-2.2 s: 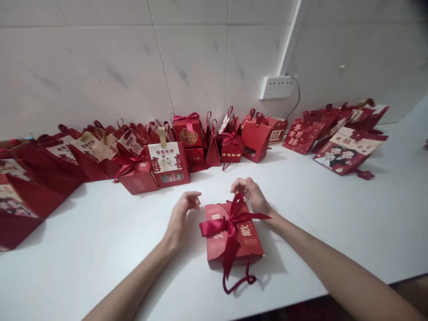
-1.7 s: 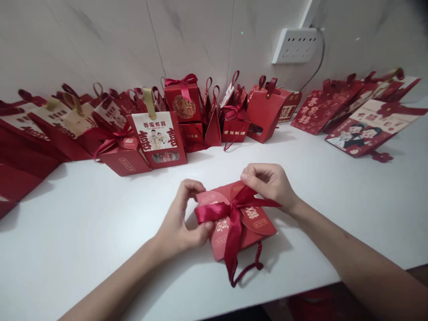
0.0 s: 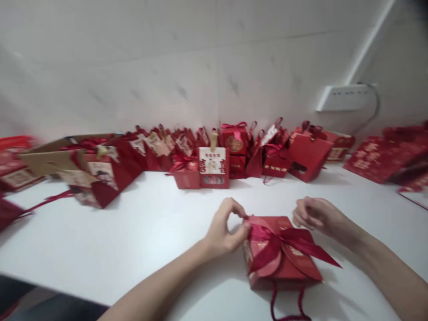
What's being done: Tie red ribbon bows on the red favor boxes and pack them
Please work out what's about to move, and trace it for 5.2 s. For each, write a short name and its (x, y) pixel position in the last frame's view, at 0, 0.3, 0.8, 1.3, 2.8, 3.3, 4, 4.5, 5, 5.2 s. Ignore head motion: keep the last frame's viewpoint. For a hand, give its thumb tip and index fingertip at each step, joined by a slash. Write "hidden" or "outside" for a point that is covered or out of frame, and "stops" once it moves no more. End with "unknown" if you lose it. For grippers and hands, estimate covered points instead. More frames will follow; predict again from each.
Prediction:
red favor box with ribbon bow: (280, 252) (271, 247) (271, 258) (278, 260) (273, 255) (273, 255) (264, 257) (268, 297) stops
left hand: (246, 223)/(243, 221) (248, 229)/(258, 218) (246, 216)/(250, 219) (264, 243)/(277, 248) (266, 244)/(279, 243) (257, 225)/(255, 216) (251, 227)/(239, 234) (248, 258)/(236, 250) (242, 253)/(238, 248) (244, 256)/(244, 253)

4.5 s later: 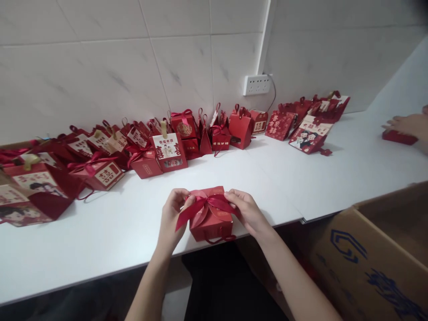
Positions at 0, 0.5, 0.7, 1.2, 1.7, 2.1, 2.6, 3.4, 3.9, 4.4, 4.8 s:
left hand: (194, 196)/(189, 197) (191, 195)/(191, 196) (192, 196)/(195, 197) (197, 202)/(195, 198) (199, 201)/(193, 200) (195, 198)/(195, 196) (209, 196)/(204, 188) (212, 198)/(206, 191) (214, 198)/(208, 192) (217, 199)/(209, 193) (190, 195)/(191, 204)
right hand: (224, 192)/(232, 203) (226, 194)/(230, 202) (230, 190)/(232, 192) (200, 214)/(196, 204) (191, 226)/(195, 205) (208, 224)/(203, 225) (210, 229)/(204, 231) (223, 241)/(226, 226) (233, 217)/(245, 233) (227, 186)/(232, 193) (223, 194)/(228, 200)

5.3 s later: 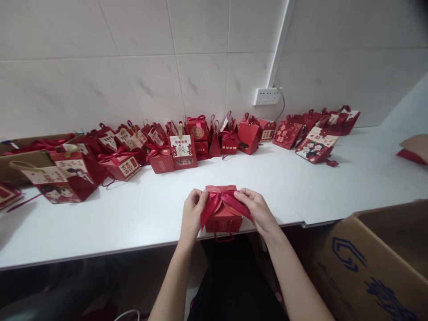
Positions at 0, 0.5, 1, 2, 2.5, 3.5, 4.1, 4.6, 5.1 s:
left hand: (208, 190)/(204, 202) (205, 192)/(201, 204) (204, 188)/(203, 198) (208, 194)/(217, 197) (217, 197)/(217, 199) (225, 199)/(213, 192) (213, 197)/(203, 191) (208, 195)/(206, 208) (206, 196)/(204, 208)
right hand: (233, 192)/(237, 200) (238, 194)/(242, 202) (248, 183)/(249, 189) (225, 211)/(217, 210) (223, 215)/(213, 215) (235, 190)/(243, 199) (247, 186)/(246, 194) (234, 188)/(239, 197) (239, 192)/(242, 200)

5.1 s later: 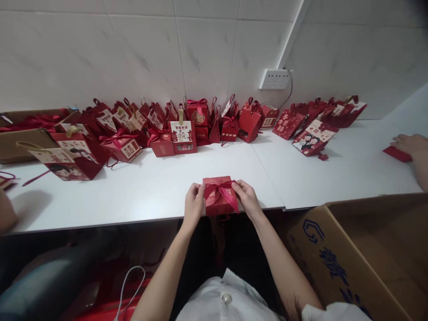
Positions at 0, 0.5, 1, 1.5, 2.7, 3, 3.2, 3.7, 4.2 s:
red favor box with ribbon bow: (220, 196) (219, 198) (219, 194) (218, 192) (220, 193) (220, 193) (221, 194) (234, 173) (244, 167)
left hand: (204, 183)/(202, 193) (207, 182)/(203, 193) (205, 179)/(203, 189) (218, 186)/(211, 180) (202, 193)/(199, 185) (201, 200)/(201, 186) (201, 201)/(202, 185) (214, 199)/(196, 168) (232, 194)/(219, 163)
right hand: (233, 182)/(235, 188) (210, 207)/(207, 185) (217, 207)/(210, 191) (217, 208)/(211, 195) (237, 207)/(240, 174) (227, 212)/(233, 176) (227, 213)/(232, 174) (261, 169)/(237, 165) (252, 162)/(238, 165)

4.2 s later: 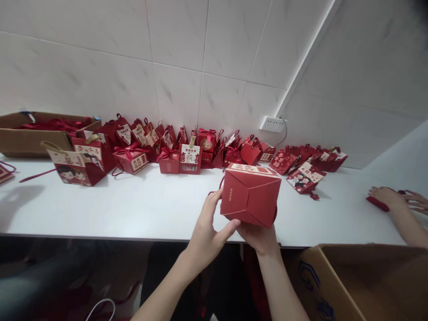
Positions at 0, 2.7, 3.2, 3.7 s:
red favor box with ribbon bow: (249, 195) (244, 217) (247, 223) (243, 208)
left hand: (237, 219)/(228, 189) (266, 247)/(279, 245) (271, 272)/(299, 270) (198, 188)/(197, 189)

